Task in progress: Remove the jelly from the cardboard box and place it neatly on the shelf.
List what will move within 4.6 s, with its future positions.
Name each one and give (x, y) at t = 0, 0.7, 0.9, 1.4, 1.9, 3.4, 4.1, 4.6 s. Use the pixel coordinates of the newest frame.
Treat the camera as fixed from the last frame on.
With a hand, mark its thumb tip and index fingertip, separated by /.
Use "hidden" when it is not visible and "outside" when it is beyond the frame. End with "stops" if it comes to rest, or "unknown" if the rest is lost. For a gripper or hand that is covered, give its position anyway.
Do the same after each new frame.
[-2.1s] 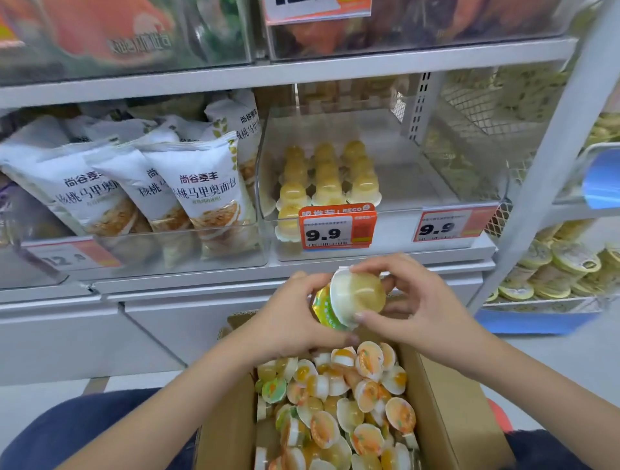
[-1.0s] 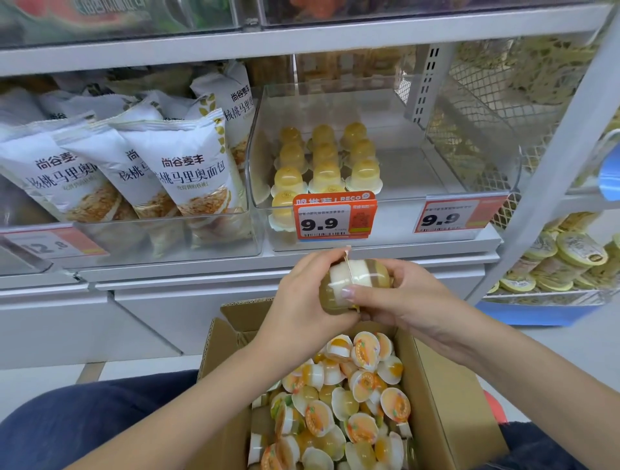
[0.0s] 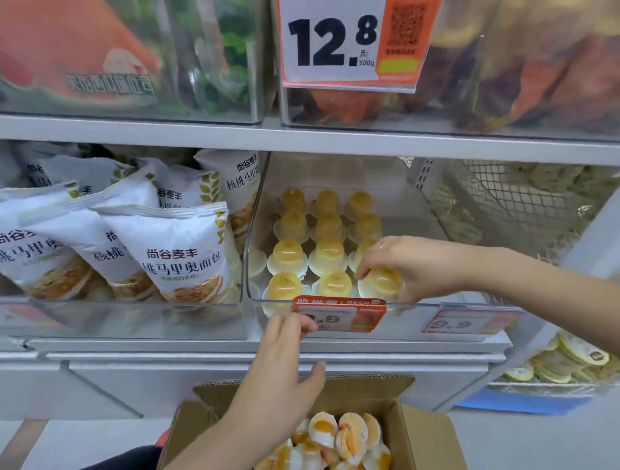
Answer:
white and orange jelly cup: (362, 280) hidden hidden hidden hidden (387, 422) (411, 436) (430, 206)
white and orange jelly cup: (312, 311) hidden hidden hidden hidden (346, 416) (361, 433) (416, 221)
left hand: (330, 348)/(323, 323) (327, 351)/(322, 325) (321, 361)/(324, 342) outside/(280, 469) outside (356, 385)/(381, 389) (380, 413)/(395, 415) (316, 320)/(299, 289)
right hand: (383, 297)/(353, 274) (391, 301)/(359, 263) (414, 298)/(399, 248) outside outside/(359, 468) (358, 440)/(362, 378) (369, 462)/(374, 388) (405, 226)/(422, 204)

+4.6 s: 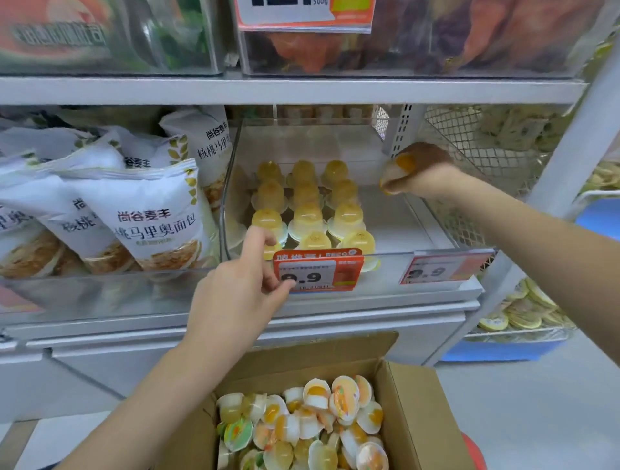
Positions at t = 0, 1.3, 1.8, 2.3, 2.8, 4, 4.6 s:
white and orange jelly cup: (402, 167) (371, 175) stops
white and orange jelly cup: (389, 182) (370, 192) stops
white and orange jelly cup: hidden hidden hidden hidden hidden (355, 347) (413, 281)
white and orange jelly cup: hidden hidden hidden hidden hidden (321, 357) (364, 284)
left hand: (297, 278)/(276, 247) (277, 290)/(275, 259) (271, 431)/(274, 422) outside/(266, 454) outside/(254, 442) (356, 377)/(356, 331) (355, 325)/(359, 312)
right hand: (380, 189)/(395, 166) (388, 196)/(396, 171) (367, 439)/(360, 419) outside/(359, 441) outside/(360, 435) (332, 396)/(325, 313) (369, 311)/(377, 259)

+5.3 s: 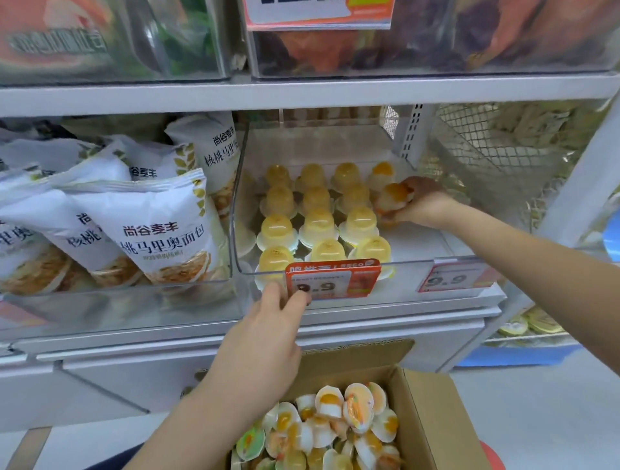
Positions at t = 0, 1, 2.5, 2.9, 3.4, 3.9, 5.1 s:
white and orange jelly cup: (385, 213) (394, 226) (394, 226) (394, 226) (394, 226) (394, 226) hidden
white and orange jelly cup: hidden hidden (375, 433) (394, 387) (391, 375) (417, 366) (401, 221)
white and orange jelly cup: hidden hidden (304, 418) (343, 387) (353, 386) (368, 363) hidden
left hand: (290, 323)/(311, 281) (286, 422)/(301, 399) (307, 439)/(303, 401) (357, 427)/(359, 368) (365, 371)/(382, 356) (392, 381)/(388, 352) (309, 289)/(316, 290)
right hand: (378, 221)/(393, 202) (418, 425)/(413, 410) (370, 439)/(382, 429) (388, 415)/(391, 365) (381, 409)/(360, 346) (393, 402)/(379, 327) (390, 243)/(394, 204)

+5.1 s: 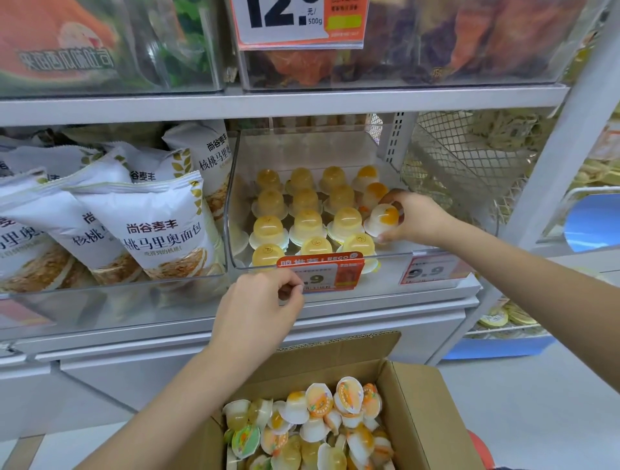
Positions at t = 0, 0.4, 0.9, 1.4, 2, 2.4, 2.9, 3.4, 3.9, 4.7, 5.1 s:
white and orange jelly cup: (349, 394) (349, 394) (349, 394) (349, 394) (356, 397) (351, 383) (366, 338) (378, 316) (400, 233) (396, 245) (398, 245)
white and orange jelly cup: (295, 407) (295, 407) (295, 407) (297, 406) (292, 400) (317, 380) (330, 337) (340, 318) hidden hidden hidden
left hand: (299, 282)/(305, 282) (299, 283)/(305, 284) (285, 382)/(289, 377) (302, 416)/(287, 391) (295, 387)/(289, 390) (318, 357)/(326, 369) (356, 357)/(357, 327) (359, 339)/(361, 320) (316, 306)/(310, 299) (314, 311)/(308, 306) (313, 313)/(307, 306)
right hand: (375, 240)/(378, 204) (377, 232)/(383, 199) (387, 380)/(383, 359) (345, 419)/(356, 385) (345, 408)/(354, 383) (342, 410)/(340, 339) (341, 368)/(335, 308) (348, 345)/(345, 290) (414, 244)/(376, 229) (411, 240)/(367, 242) (414, 238)/(371, 248)

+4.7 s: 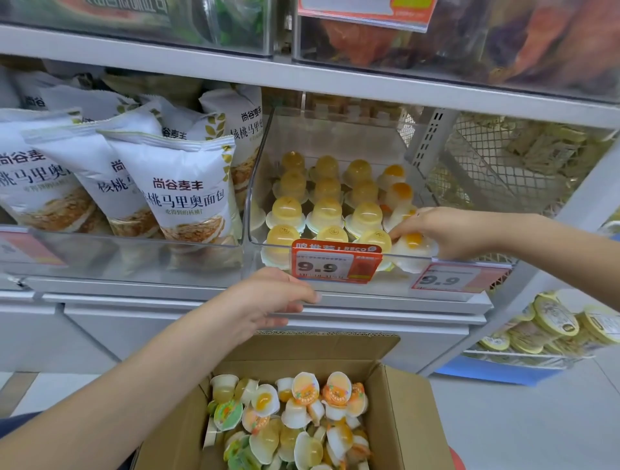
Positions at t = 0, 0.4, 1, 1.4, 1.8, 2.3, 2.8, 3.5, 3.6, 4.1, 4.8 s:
white and orange jelly cup: (337, 389) (337, 389) (337, 389) (337, 389) (337, 389) (332, 387) (343, 380) (365, 324) (371, 328) (399, 358) (444, 160)
white and orange jelly cup: (305, 388) (305, 388) (305, 388) (305, 388) (305, 388) (307, 386) (305, 383) (335, 342) (340, 344) (362, 371) (432, 174)
left hand: (321, 298)/(315, 293) (320, 301)/(314, 293) (314, 334)/(307, 314) (253, 431)/(257, 410) (275, 413)/(270, 387) (319, 401)/(298, 385) (318, 407)/(304, 373) (351, 341)/(358, 334) (357, 341)/(367, 330) (397, 390)/(400, 359) (330, 293)/(327, 268)
right hand: (429, 246)/(384, 241) (433, 244)/(387, 247) (457, 253)/(437, 226) (365, 441)/(347, 417) (341, 401)/(349, 375) (325, 392)/(345, 380) (345, 376)/(338, 379) (366, 323)/(362, 278) (364, 343)/(361, 287) (365, 406)/(359, 317) (436, 189)/(429, 158)

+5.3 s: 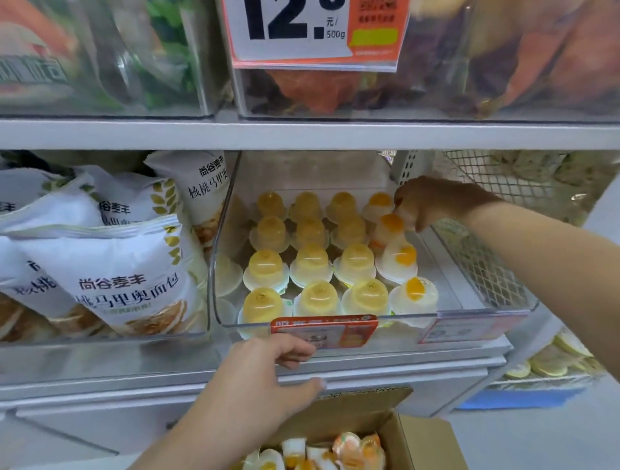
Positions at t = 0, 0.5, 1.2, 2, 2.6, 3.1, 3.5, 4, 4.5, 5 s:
white and orange jelly cup: hidden hidden hidden hidden outside outside outside outside (381, 449) (389, 444)
white and orange jelly cup: outside outside outside outside outside outside outside outside (334, 446) (343, 463)
left hand: (331, 376)/(324, 342) (331, 379)/(326, 348) (332, 379)/(324, 339) outside outside outside outside/(270, 448) outside/(283, 455) (335, 451)/(356, 424) (366, 445)/(392, 433)
right hand: (415, 231)/(401, 211) (415, 233)/(398, 208) (424, 230)/(395, 187) outside outside outside outside outside (361, 469)/(379, 425) outside/(339, 402)

